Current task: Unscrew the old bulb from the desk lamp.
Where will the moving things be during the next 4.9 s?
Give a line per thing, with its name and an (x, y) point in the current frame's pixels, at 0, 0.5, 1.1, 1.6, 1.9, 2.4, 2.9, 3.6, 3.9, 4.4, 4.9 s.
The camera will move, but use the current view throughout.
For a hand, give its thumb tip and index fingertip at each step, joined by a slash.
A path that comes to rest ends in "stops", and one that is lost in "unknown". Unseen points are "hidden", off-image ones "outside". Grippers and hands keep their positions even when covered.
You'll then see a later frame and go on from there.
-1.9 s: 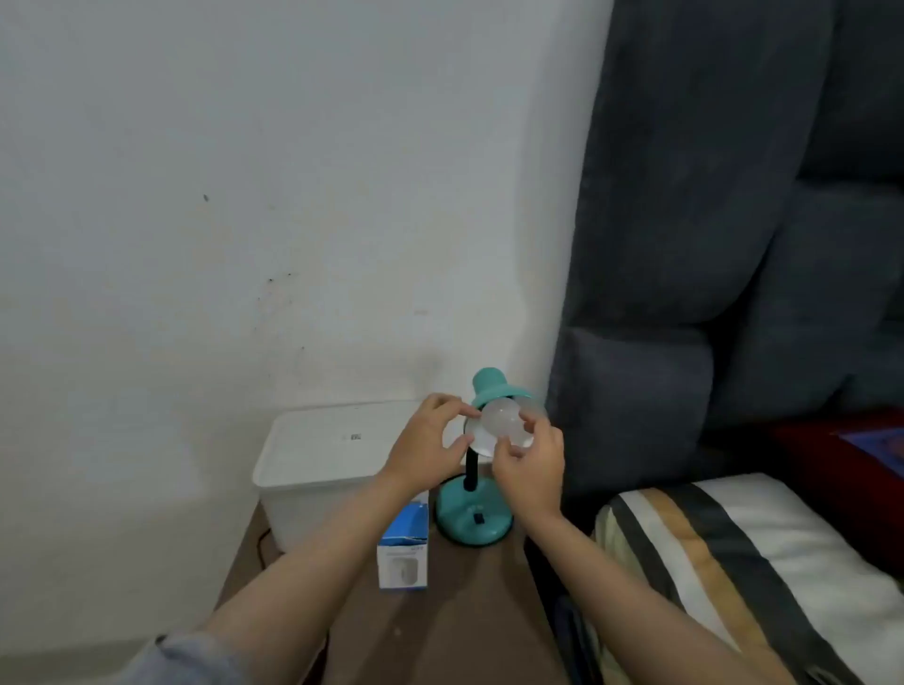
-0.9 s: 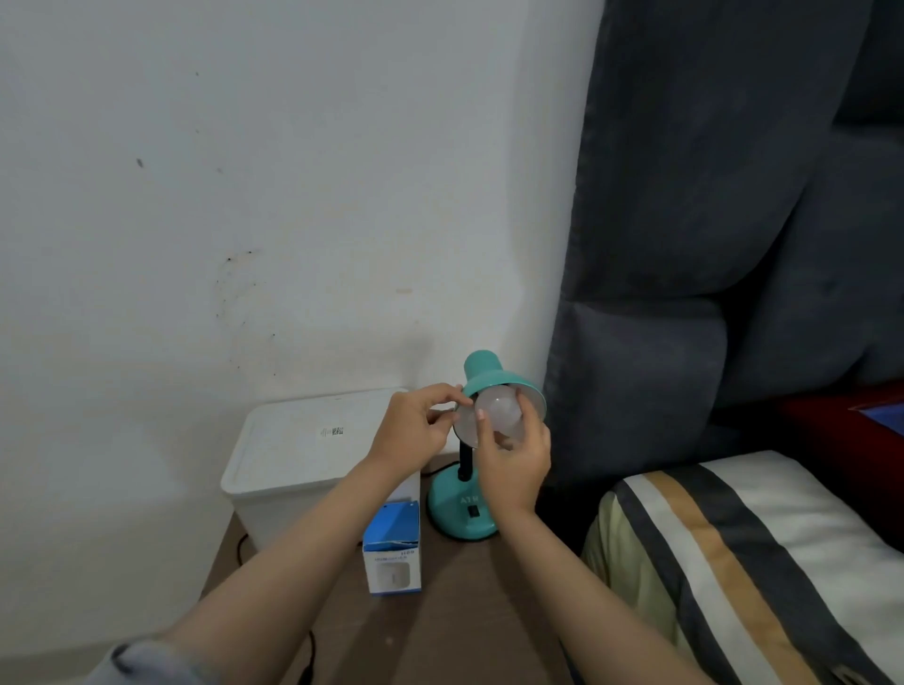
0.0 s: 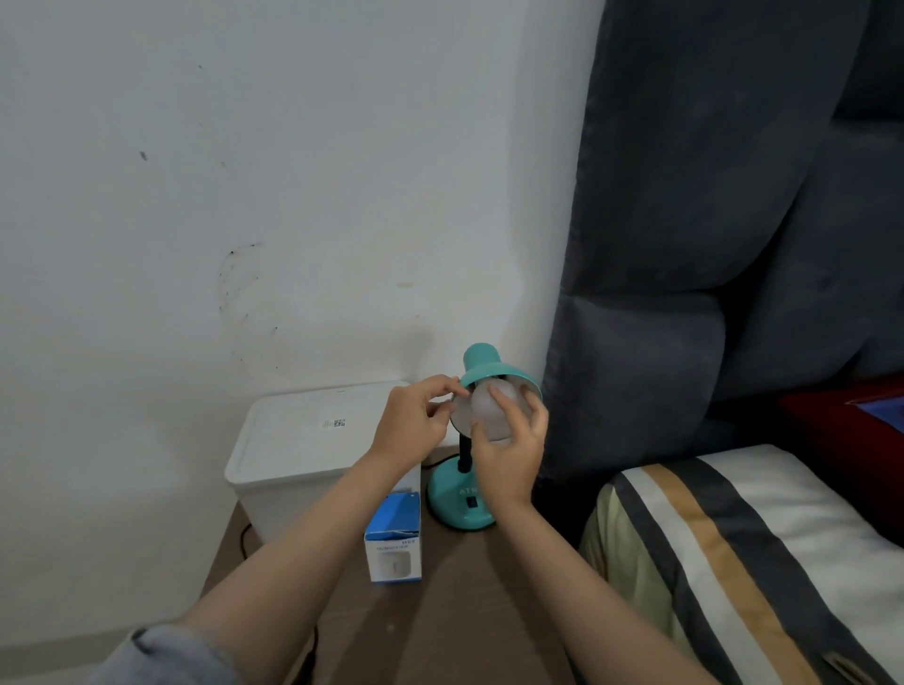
right hand: (477, 419)/(491, 390) (480, 423)/(497, 384) (479, 419)/(503, 388) (476, 411)/(509, 382) (479, 415)/(499, 384) (477, 412)/(505, 384) (479, 410)/(509, 386) (477, 420)/(488, 392) (475, 422)/(486, 392) (479, 416)/(499, 389) (479, 429)/(487, 392)

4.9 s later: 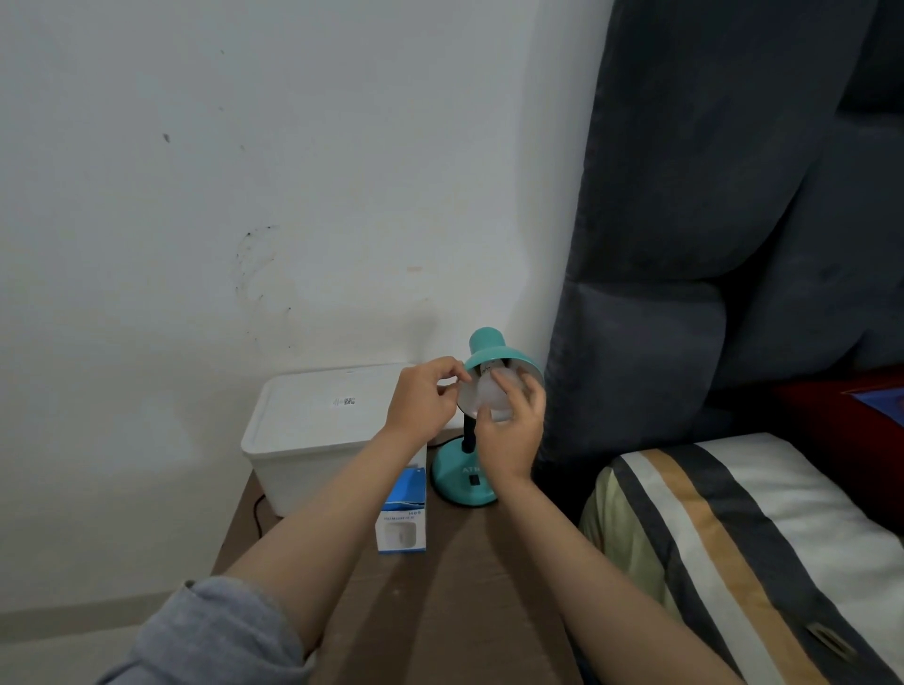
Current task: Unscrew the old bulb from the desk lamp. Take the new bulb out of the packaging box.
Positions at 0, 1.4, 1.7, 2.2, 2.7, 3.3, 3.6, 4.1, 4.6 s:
white light bulb: (497, 390) (483, 520) (461, 533) (455, 523) hidden hidden hidden (449, 534) (449, 534)
white light bulb: hidden hidden hidden hidden hidden (400, 511) (400, 511) (400, 508) (417, 478)
blue and white bulb carton: (403, 511) (403, 510) (402, 506) (400, 504) (398, 510) (398, 526) stops
left hand: (453, 385)/(468, 381) (406, 498)/(390, 480) (400, 502)/(385, 483) (400, 503)/(384, 483) (393, 516)/(380, 499) (388, 529)/(378, 477) (397, 529)/(387, 466) (398, 537)/(384, 470) (399, 532)/(382, 473)
right hand: (484, 406)/(492, 372) (468, 541)/(496, 513) (450, 545)/(471, 523) (449, 526)/(473, 506) (421, 517)/(430, 489) (433, 518)/(432, 458) (419, 508)/(417, 466) (396, 530)/(411, 489) (417, 481)/(428, 442)

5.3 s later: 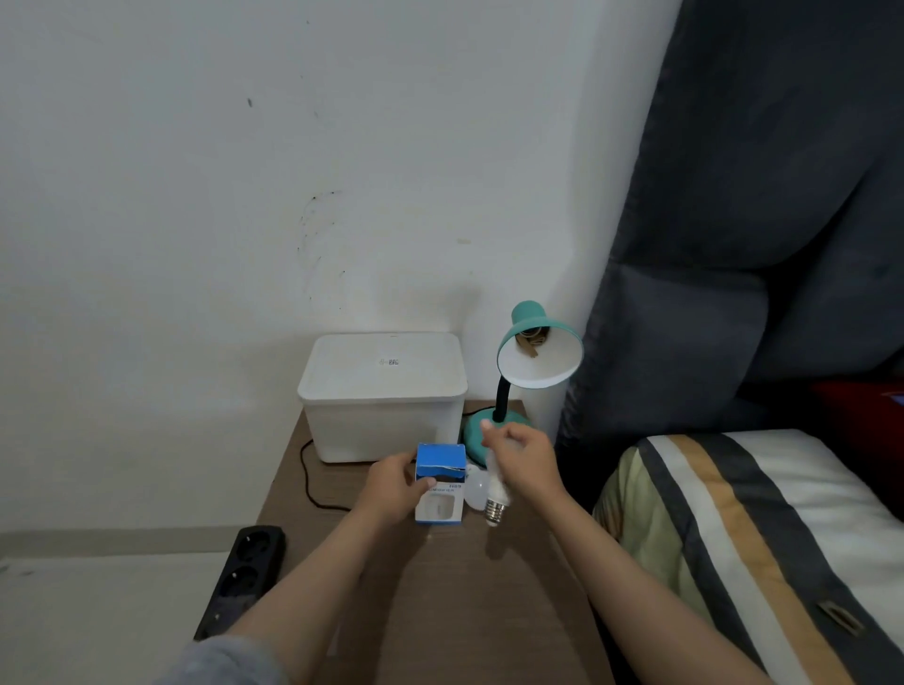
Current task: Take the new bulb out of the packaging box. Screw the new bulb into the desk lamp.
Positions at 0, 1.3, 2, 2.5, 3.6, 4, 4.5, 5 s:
white light bulb: (499, 483) (514, 435) (558, 366) (540, 356) stops
left hand: (434, 475)/(425, 451) (450, 439)/(443, 415) (508, 353)/(517, 337) (498, 351)/(523, 334) (500, 354)/(522, 341) stops
right hand: (482, 424)/(486, 451) (522, 422)/(521, 416) (537, 380)/(559, 349) (521, 366)/(547, 343) (531, 349)/(555, 355) (524, 359)/(555, 345) stops

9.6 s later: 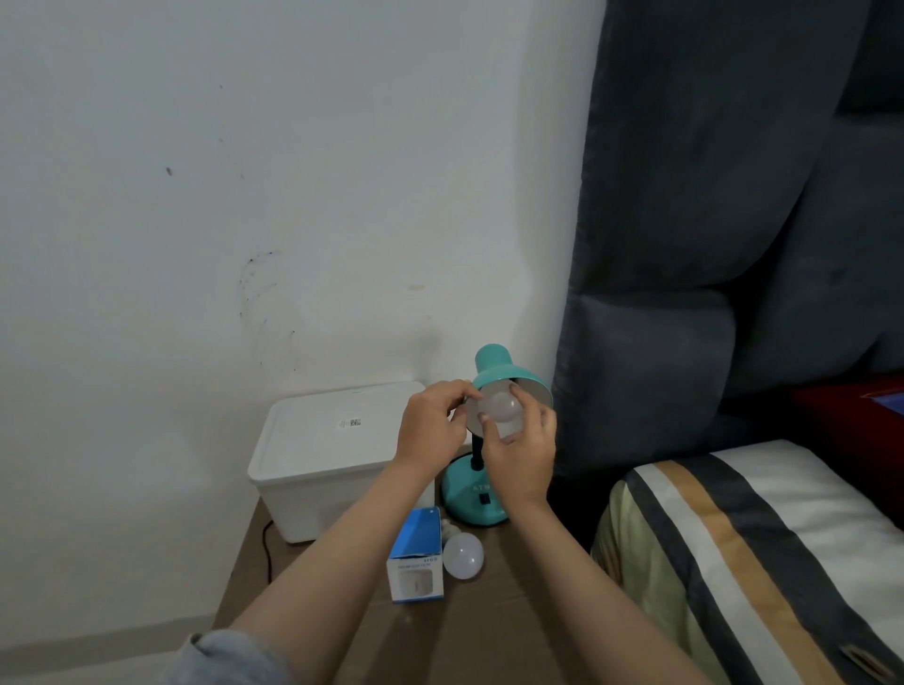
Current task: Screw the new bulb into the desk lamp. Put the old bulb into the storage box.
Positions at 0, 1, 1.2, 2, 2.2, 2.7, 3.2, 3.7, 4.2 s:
white storage box lid: (339, 428) (339, 428) (339, 428) (348, 428) (350, 429) (349, 403) (388, 530) outside outside
left hand: (460, 409)/(480, 397) (460, 407)/(481, 395) (472, 411)/(483, 392) (316, 473)/(259, 442) (315, 476)/(272, 445) (301, 449)/(263, 414) (322, 666)/(262, 603) outside (336, 594)/(297, 551)
right hand: (485, 418)/(508, 389) (485, 412)/(516, 388) (483, 415)/(510, 383) (376, 467)/(421, 409) (372, 470)/(417, 409) (370, 440)/(409, 398) (412, 648)/(458, 549) outside (466, 642)/(481, 596)

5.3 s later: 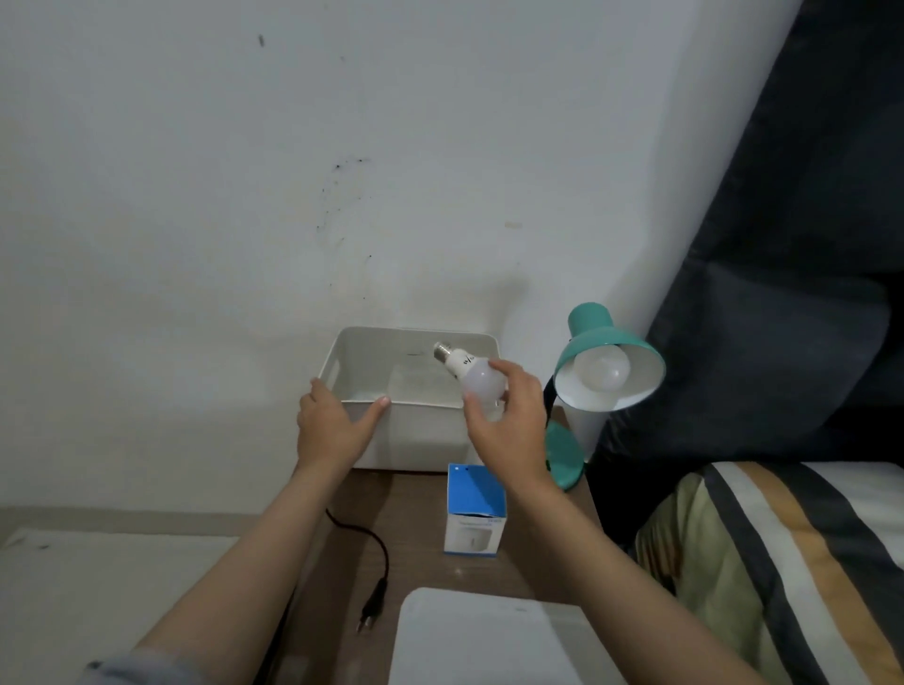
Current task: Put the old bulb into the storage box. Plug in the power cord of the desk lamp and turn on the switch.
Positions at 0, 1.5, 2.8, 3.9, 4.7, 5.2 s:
white light bulb: (477, 377) (447, 389) hidden hidden hidden hidden
white storage box lid: (501, 643) (506, 671) (408, 368) (416, 368) (411, 374) (411, 374)
left hand: (388, 397)/(318, 381) outside/(407, 674) (371, 393)/(340, 384) (390, 385)/(354, 360) (302, 633)/(278, 577) (256, 678)/(233, 627)
right hand: (467, 394)/(486, 363) outside (451, 397)/(468, 377) (459, 387)/(473, 362) (373, 581)/(374, 558) (361, 602)/(351, 606)

